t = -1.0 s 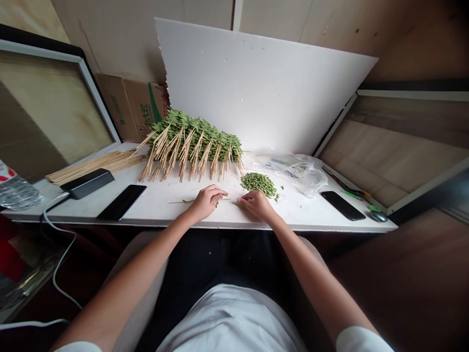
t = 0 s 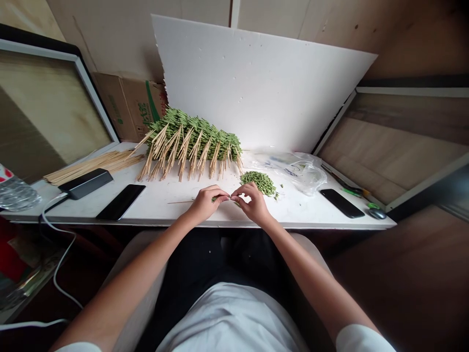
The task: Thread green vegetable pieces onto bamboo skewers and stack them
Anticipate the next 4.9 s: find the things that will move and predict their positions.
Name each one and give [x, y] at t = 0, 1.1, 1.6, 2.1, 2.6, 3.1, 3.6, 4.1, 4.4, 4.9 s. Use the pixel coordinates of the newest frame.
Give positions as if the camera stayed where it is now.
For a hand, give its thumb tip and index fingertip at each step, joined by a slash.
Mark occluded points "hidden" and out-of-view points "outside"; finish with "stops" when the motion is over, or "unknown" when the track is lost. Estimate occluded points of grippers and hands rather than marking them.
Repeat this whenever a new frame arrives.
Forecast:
left hand: [228, 197]/[230, 198] [225, 193]/[226, 191] [228, 196]/[229, 195] [228, 199]/[231, 203] [224, 193]/[228, 192] [227, 199]/[229, 190] [227, 196]/[230, 192] [229, 197]/[232, 198] [230, 203]/[232, 208] [225, 190]/[228, 187]
right hand: [231, 196]/[232, 198] [249, 182]/[243, 194] [233, 195]/[232, 194] [231, 196]/[231, 201] [243, 190]/[245, 193] [241, 189]/[236, 194] [236, 190]/[233, 189] [232, 197]/[230, 197] [234, 196]/[231, 202] [240, 191]/[243, 194]

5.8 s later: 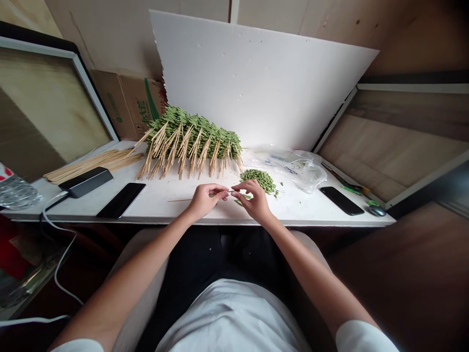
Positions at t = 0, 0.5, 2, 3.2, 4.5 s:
left hand: [230, 193]/[228, 190] [229, 186]/[228, 189] [232, 199]/[231, 204] [226, 187]/[223, 189] [204, 202]/[200, 197]
right hand: [232, 192]/[232, 190] [232, 192]/[230, 188] [234, 196]/[235, 200] [271, 181]/[270, 182] [244, 186]/[242, 186]

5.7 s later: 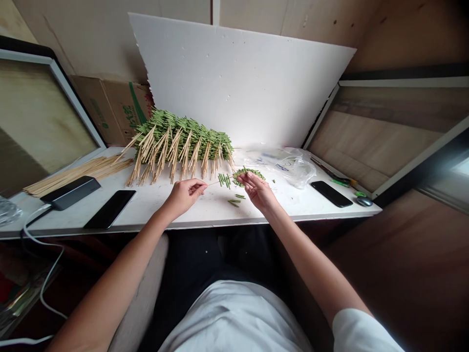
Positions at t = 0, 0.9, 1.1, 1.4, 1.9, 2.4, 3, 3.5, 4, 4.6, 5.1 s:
right hand: [248, 173]/[245, 173] [248, 173]/[246, 174] [247, 174]/[246, 174] [246, 175]/[245, 175] [241, 178]/[241, 181] [242, 180]/[240, 177] [237, 196]/[241, 198] [251, 176]/[250, 176] [249, 174]/[247, 174] [248, 175]/[246, 175] [237, 183]/[238, 186]

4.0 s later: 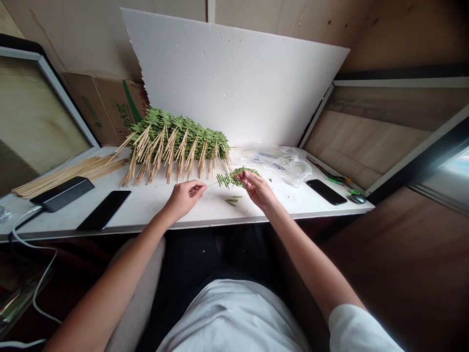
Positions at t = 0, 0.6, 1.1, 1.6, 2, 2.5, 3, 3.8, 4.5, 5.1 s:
green bean piece: [237, 197] [237, 197] [236, 197] [236, 197] [242, 179] [235, 176] [235, 178] [236, 180] [245, 178] [235, 178]
right hand: [246, 173]/[244, 173] [244, 174]/[243, 175] [234, 182]/[234, 185] [234, 196]/[237, 196] [242, 177]/[241, 179] [246, 172]/[243, 177] [244, 173]/[242, 175] [245, 175]/[244, 176] [245, 173]/[245, 175] [237, 179]/[234, 180]

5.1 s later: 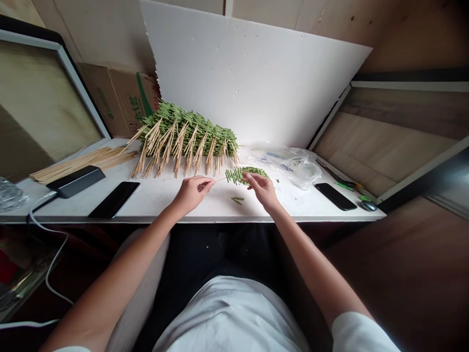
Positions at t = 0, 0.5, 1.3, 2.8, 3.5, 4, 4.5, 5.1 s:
green bean piece: [239, 198] [239, 198] [239, 198] [239, 198] [240, 196] [257, 171] [251, 174] [248, 177]
right hand: [246, 178]/[242, 178] [235, 197]/[238, 197] [256, 172]/[253, 171] [247, 180]/[248, 180] [239, 194]/[240, 195] [258, 174]/[256, 173] [257, 172]/[253, 172] [254, 174]/[253, 174]

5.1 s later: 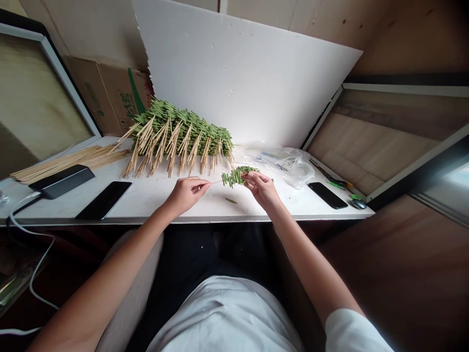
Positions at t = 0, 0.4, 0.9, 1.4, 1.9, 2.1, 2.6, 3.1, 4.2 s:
bamboo skewer with green pieces: [221, 181] [221, 181] [215, 176] [217, 176] [220, 179] [220, 180] [220, 182] [221, 182] [201, 179]
green bean piece: [231, 200] [231, 200] [230, 200] [251, 174] [247, 169] [244, 174] [243, 178] [241, 180] hidden
left hand: [210, 186]/[211, 186] [211, 186]/[213, 187] [206, 181]/[205, 182] [207, 182]/[207, 183] [210, 186]/[209, 186] [209, 185]/[210, 186] [210, 186]/[210, 187] [211, 186]/[211, 188] [192, 180]/[191, 182]
right hand: [248, 173]/[247, 173] [242, 177]/[243, 178] [232, 199]/[232, 201] [251, 172]/[248, 173] [249, 172]/[246, 172] [249, 172]/[247, 172] [246, 175]/[246, 174] [244, 176]/[244, 178] [289, 166]/[283, 165]

